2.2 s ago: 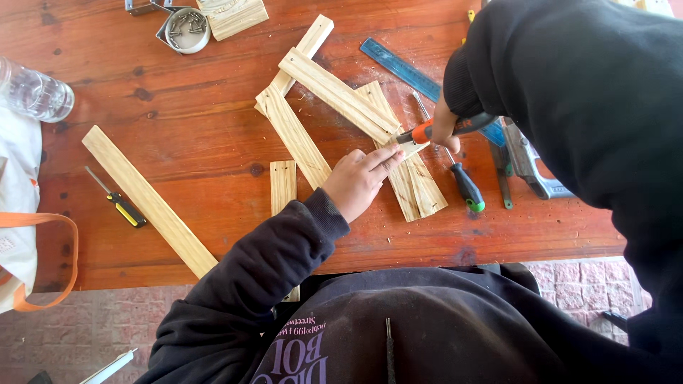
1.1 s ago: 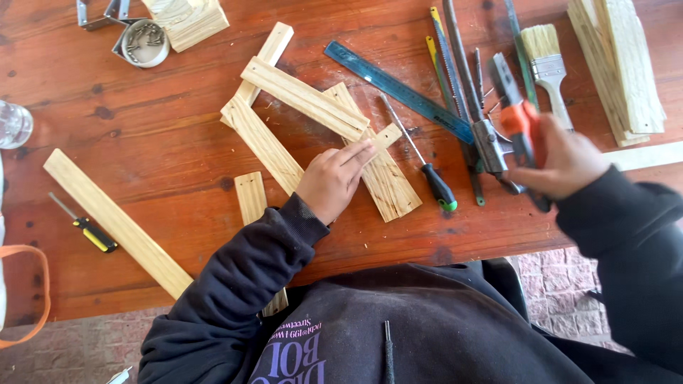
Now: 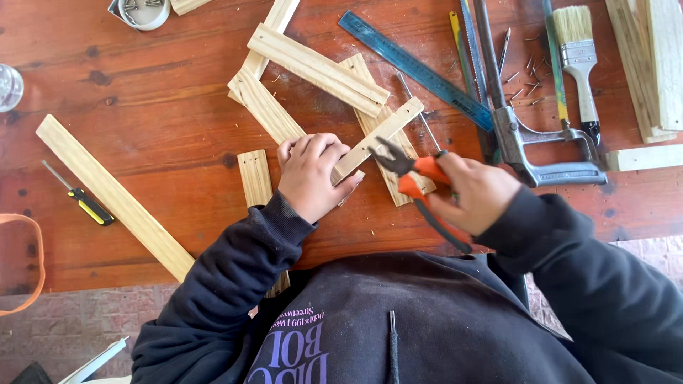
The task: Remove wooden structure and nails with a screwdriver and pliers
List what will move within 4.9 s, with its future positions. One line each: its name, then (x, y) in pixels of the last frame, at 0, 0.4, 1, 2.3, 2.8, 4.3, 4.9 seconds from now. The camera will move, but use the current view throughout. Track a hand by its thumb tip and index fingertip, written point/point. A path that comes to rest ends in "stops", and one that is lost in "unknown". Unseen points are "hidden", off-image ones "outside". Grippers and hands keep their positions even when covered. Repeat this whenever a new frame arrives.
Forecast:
orange-handled pliers: (418, 179) (390, 168) (389, 158) (384, 144) (378, 141) (572, 87) (438, 115)
left hand: (356, 179)/(346, 152) (353, 173)/(344, 157) (355, 172)/(342, 158) (356, 171)/(343, 158) (358, 170)/(343, 158) (322, 194)/(318, 175) (295, 213)/(299, 192)
right hand: (429, 202)/(440, 171) (394, 214)/(415, 163) (408, 197)/(417, 159) (399, 168)/(407, 153) (404, 176)/(421, 153) (558, 117)/(607, 118) (440, 136)/(445, 131)

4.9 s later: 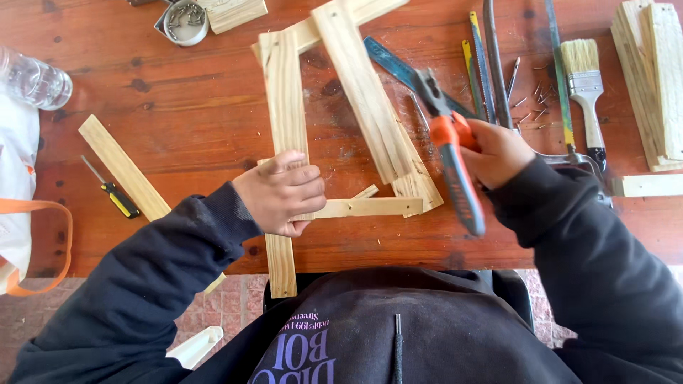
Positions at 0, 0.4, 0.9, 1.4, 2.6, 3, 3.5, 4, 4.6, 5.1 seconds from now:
orange-handled pliers: (448, 133) (397, 155) (359, 178) (441, 102) (446, 109) stops
long screwdriver with black and green handle: (425, 123) (425, 123) (425, 123) (425, 123) (472, 147) (476, 156) (545, 202) (482, 211) (476, 206) (469, 201)
nailed wooden slat frame: (326, 115) (324, 114) (308, 130) (294, 118) (308, 120) (321, 120) (335, 106) (356, 114) (352, 120) (349, 116)
left hand: (306, 217)/(311, 198) (289, 208)/(301, 190) (311, 111)/(291, 39) (264, 66)/(257, 47) (300, 147)/(308, 125) (312, 157)/(319, 124) (370, 162)/(362, 126) (403, 172)/(405, 130) (399, 176)/(405, 136) (394, 172)/(401, 133)
right hand: (449, 153)/(454, 149) (373, 167)/(388, 157) (363, 181)/(373, 179) (457, 115)/(477, 117) (436, 182)/(453, 155) (477, 195)/(483, 154) (564, 227)/(552, 177) (512, 242)/(483, 211) (498, 230)/(476, 209) (486, 223)/(470, 200)

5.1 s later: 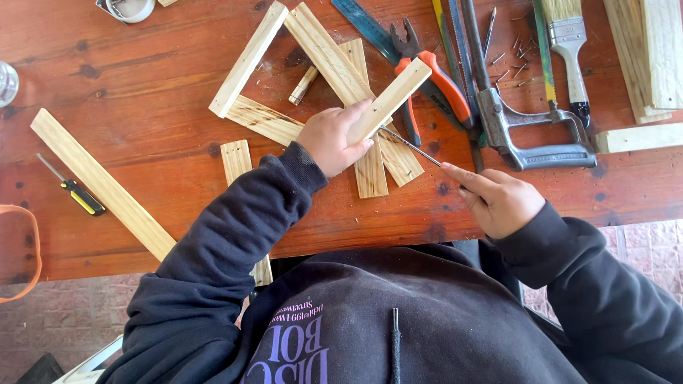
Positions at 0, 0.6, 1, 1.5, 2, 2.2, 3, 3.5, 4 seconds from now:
long screwdriver with black and green handle: (445, 167) (442, 167) (437, 164) (441, 156) (439, 164) (470, 141) (424, 129) (411, 125) (413, 117)
nailed wooden slat frame: (314, 85) (313, 84) (312, 84) (313, 86) (312, 86) (302, 69) (272, 98) (280, 100) (281, 98)
left hand: (367, 143)/(372, 100) (369, 142)/(372, 97) (368, 142)/(370, 95) (365, 144)/(367, 96) (362, 134)/(362, 88) (328, 99)/(343, 56) (264, 140)/(300, 105) (284, 158)/(307, 116) (289, 160)/(309, 112)
right hand: (466, 190)/(449, 167) (467, 198)/(440, 169) (454, 187)/(436, 161) (459, 179)/(439, 153) (468, 199)/(440, 165) (506, 168)/(471, 144) (469, 143)/(429, 126) (488, 113)/(414, 116) (469, 124)/(419, 115)

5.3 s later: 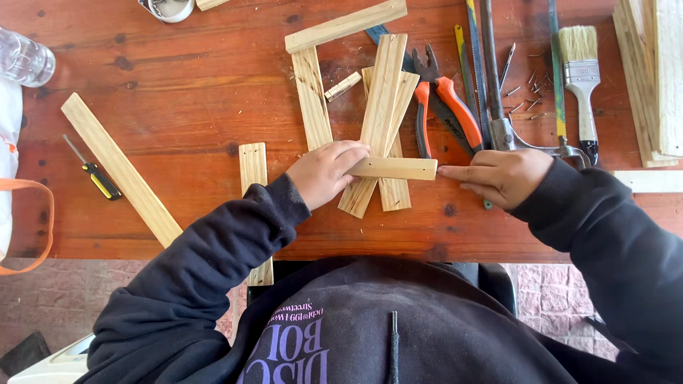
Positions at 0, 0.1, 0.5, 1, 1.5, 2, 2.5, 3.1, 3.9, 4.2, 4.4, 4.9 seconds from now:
long screwdriver with black and green handle: (442, 171) (441, 171) (437, 168) (458, 189) (464, 214) (442, 203) (438, 198) (457, 198) (429, 188) (426, 186) (427, 188) (421, 188)
nailed wooden slat frame: (352, 101) (351, 102) (353, 103) (357, 99) (349, 99) (341, 100) (337, 99) (337, 97) (344, 94) stops
left hand: (357, 179)/(368, 154) (349, 181)/(368, 151) (357, 180)/(365, 150) (370, 176)/(375, 147) (384, 168)/(381, 138) (385, 164)/(380, 141) (384, 163)/(378, 140) (382, 161)/(376, 139) (385, 162)/(379, 140) (386, 162)/(388, 132) (388, 164)/(387, 130) (396, 158)/(396, 132)
right hand: (467, 183)/(445, 170) (470, 181)/(441, 167) (468, 182)/(438, 165) (487, 207)/(461, 189) (488, 235)/(470, 217) (463, 234)/(443, 208) (452, 222)/(437, 195) (465, 206)/(448, 186) (447, 218)/(428, 189) (444, 219)/(421, 185) (454, 220)/(423, 185) (443, 218)/(419, 187)

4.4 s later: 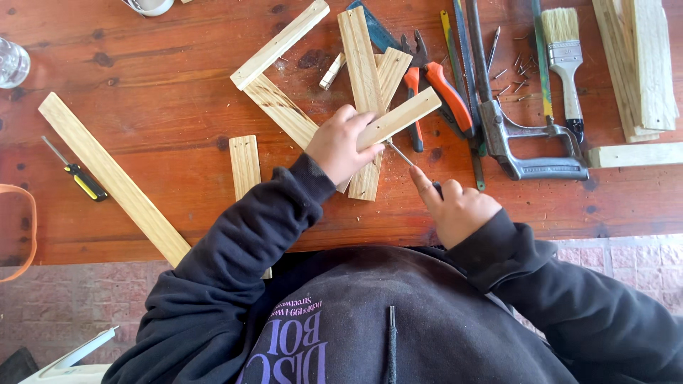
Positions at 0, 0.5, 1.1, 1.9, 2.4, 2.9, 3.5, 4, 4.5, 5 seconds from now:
long screwdriver with black and green handle: (418, 170) (413, 171) (415, 158) (414, 158) (408, 165) (407, 163) (402, 172) (409, 166) (464, 188) (437, 188)
nailed wooden slat frame: (329, 81) (330, 78) (330, 75) (330, 78) (335, 81) (339, 83) (339, 78) (338, 81) (344, 71) (359, 74)
left hand: (379, 149)/(376, 115) (386, 143)/(385, 116) (388, 139)/(381, 109) (387, 143)/(385, 111) (378, 159)/(380, 125) (380, 157)/(383, 124) (386, 155)/(383, 127) (355, 172)/(365, 111) (339, 138)/(333, 112) (377, 163)/(374, 123)
right hand: (447, 200)/(414, 167) (436, 199)/(410, 170) (439, 195)/(413, 157) (441, 194)/(413, 155) (426, 190)/(409, 157) (437, 193)/(412, 153) (413, 199)/(400, 168) (424, 187)/(409, 158) (473, 213)/(459, 175) (462, 207)/(441, 190)

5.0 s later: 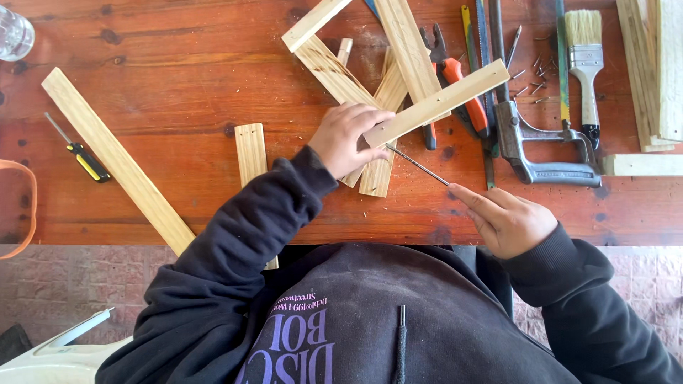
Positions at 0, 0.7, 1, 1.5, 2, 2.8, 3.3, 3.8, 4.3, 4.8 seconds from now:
long screwdriver with black and green handle: (450, 187) (461, 188) (470, 189) (467, 187) (465, 176) (457, 180) (470, 176) (466, 171) (464, 162) (466, 154)
left hand: (390, 158)/(391, 116) (388, 149)/(404, 103) (388, 153)/(405, 104) (388, 159)/(399, 106) (386, 156)/(398, 105) (390, 154)/(398, 103) (388, 154)/(395, 104) (386, 152)/(394, 102) stops
right hand: (474, 207)/(454, 189) (494, 211)/(465, 190) (501, 212)/(474, 191) (498, 208)/(470, 189) (498, 196)/(467, 178) (492, 211)/(458, 184) (504, 204)/(472, 180) (495, 192)/(469, 172) (500, 182)/(466, 164) (493, 177)/(464, 152)

